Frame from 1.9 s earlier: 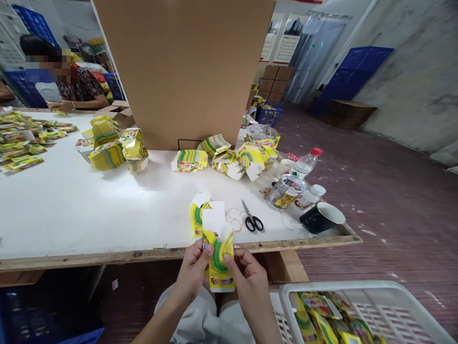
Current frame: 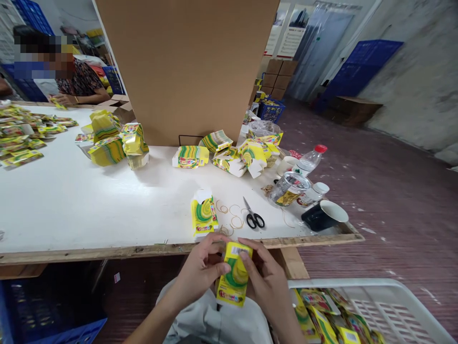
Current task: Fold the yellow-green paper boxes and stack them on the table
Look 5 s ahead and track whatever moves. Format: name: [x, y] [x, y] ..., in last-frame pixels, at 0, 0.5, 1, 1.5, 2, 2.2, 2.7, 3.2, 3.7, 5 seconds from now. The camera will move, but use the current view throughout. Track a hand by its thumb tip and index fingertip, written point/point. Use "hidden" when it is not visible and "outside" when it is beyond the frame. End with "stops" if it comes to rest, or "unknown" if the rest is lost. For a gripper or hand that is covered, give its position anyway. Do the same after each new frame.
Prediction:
yellow-green paper box: [235, 272] [327, 325] [327, 325] [327, 325] [327, 325] [327, 325] [327, 325] [327, 325] [327, 325] hidden
yellow-green paper box: [204, 212] [204, 212] [205, 208] [212, 249] [240, 267] [242, 264] [248, 292] [245, 279] [240, 277] hidden
yellow-green paper box: hidden hidden hidden [205, 213] [205, 213] [205, 213] [205, 213] [205, 213] [205, 213] [219, 222]
left hand: [232, 262]/[230, 243] [223, 251]/[219, 221] [208, 236]/[201, 217] [210, 257]/[226, 246] [236, 255]/[243, 252] [235, 256]/[225, 233] [233, 280]/[230, 250] [232, 266]/[229, 244] [234, 266]/[229, 242] [217, 241]/[217, 217]
right hand: [248, 254]/[243, 243] [235, 237]/[235, 231] [217, 225]/[216, 218] [228, 262]/[227, 256] [241, 270]/[239, 271] [240, 269]/[242, 260] [249, 265]/[245, 259] [261, 253]/[251, 242] [236, 257]/[235, 247] [272, 265]/[272, 256]

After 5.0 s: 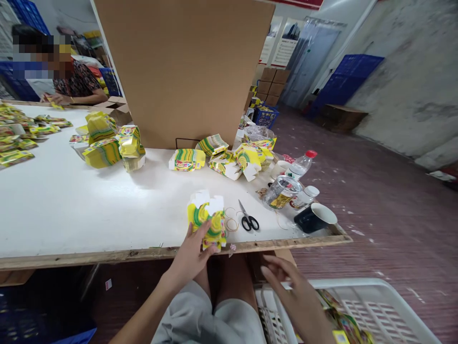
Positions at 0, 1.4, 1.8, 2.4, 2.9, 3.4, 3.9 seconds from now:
yellow-green paper box: [214, 225] [222, 268] [226, 277] [222, 271] hidden hidden hidden
yellow-green paper box: hidden [203, 216] [203, 216] [203, 216] [203, 216] [210, 223] [219, 244]
left hand: [212, 243]/[213, 220] [219, 263]/[219, 238] [223, 276]/[222, 240] [223, 265]/[224, 240] [211, 239]/[207, 214] [212, 249]/[213, 223] [206, 241]/[211, 227]
right hand: [265, 266]/[266, 257] [233, 259]/[231, 241] [240, 254]/[236, 240] [227, 254]/[226, 241] [300, 281]/[300, 271] [217, 227]/[219, 226] [230, 247]/[231, 242]

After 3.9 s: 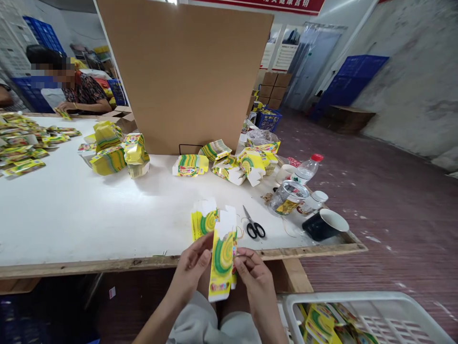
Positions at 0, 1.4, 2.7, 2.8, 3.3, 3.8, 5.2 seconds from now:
yellow-green paper box: [223, 255] [239, 296] [306, 322] [322, 328] stops
yellow-green paper box: [207, 221] [207, 221] [207, 221] [207, 221] [227, 237] [223, 259] [243, 289]
left hand: [210, 251]/[215, 236] [235, 294]/[231, 250] [232, 261]/[234, 243] [219, 249]/[219, 231] [216, 249]/[214, 229] [218, 254]/[222, 245] [243, 288]/[243, 259]
right hand: [235, 257]/[236, 251] [252, 271]/[249, 257] [300, 293]/[299, 286] [310, 293]/[310, 287] [233, 242]/[236, 238] [231, 265]/[229, 261] [254, 284]/[250, 261]

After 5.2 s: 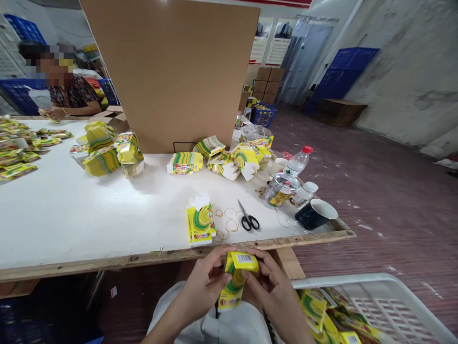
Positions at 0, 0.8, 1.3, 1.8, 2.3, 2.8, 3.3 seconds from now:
yellow-green paper box: [235, 276] [230, 278] [235, 281] [309, 316] hidden hidden hidden
yellow-green paper box: [201, 220] [201, 220] [201, 220] [201, 220] [219, 236] [215, 254] [223, 265]
left hand: [235, 275]/[236, 248] [232, 268]/[230, 245] [236, 272]/[234, 248] [213, 242]/[209, 221] [205, 243]/[203, 225] [216, 246]/[220, 241] [222, 259]/[220, 237]
right hand: [246, 271]/[243, 250] [234, 265]/[236, 250] [241, 259]/[238, 249] [296, 283]/[299, 274] [233, 238]/[234, 236] [224, 257]/[224, 259] [233, 258]/[234, 235]

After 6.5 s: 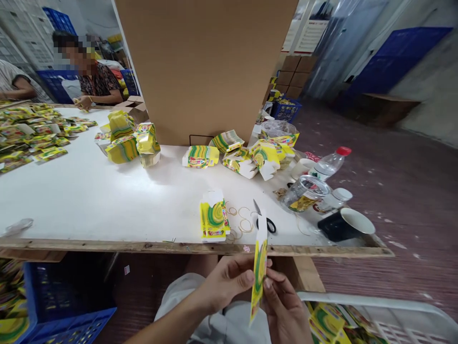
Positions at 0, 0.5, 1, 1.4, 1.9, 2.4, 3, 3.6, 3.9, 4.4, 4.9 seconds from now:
yellow-green paper box: [259, 267] [261, 272] [258, 297] [255, 290] [250, 280] [252, 284] hidden hidden hidden hidden hidden
yellow-green paper box: [216, 216] [216, 216] [216, 216] [216, 216] [216, 216] [216, 216] [216, 216] [248, 241] [258, 264] [258, 267] [266, 303]
left hand: [256, 275]/[272, 265] [260, 267]/[266, 262] [252, 287]/[251, 260] [250, 282]/[250, 253] [247, 271]/[248, 245] [252, 273]/[247, 249] [225, 241]/[224, 217] [228, 242]/[229, 223] [255, 276]/[267, 259] [252, 261]/[246, 242] [259, 288]/[253, 263]
right hand: [265, 279]/[263, 271] [265, 280]/[263, 281] [269, 275]/[263, 267] [278, 264]/[267, 255] [257, 263]/[256, 246] [256, 262]/[255, 250] [285, 270]/[288, 261] [254, 246]/[254, 240] [262, 274]/[261, 263] [258, 276]/[259, 273] [271, 270]/[264, 274]

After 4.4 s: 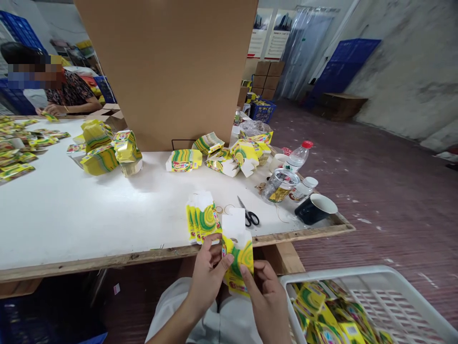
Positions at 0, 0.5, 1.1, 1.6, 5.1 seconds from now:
yellow-green paper box: [238, 256] [243, 286] [240, 273] [239, 271] hidden
left hand: [235, 252]/[229, 237] [241, 276]/[236, 255] [239, 267]/[241, 246] [237, 264]/[240, 243] [170, 281]/[169, 294]
right hand: [242, 266]/[244, 264] [252, 258]/[247, 263] [247, 264]/[242, 244] [243, 257]/[243, 244] [221, 226]/[224, 227]

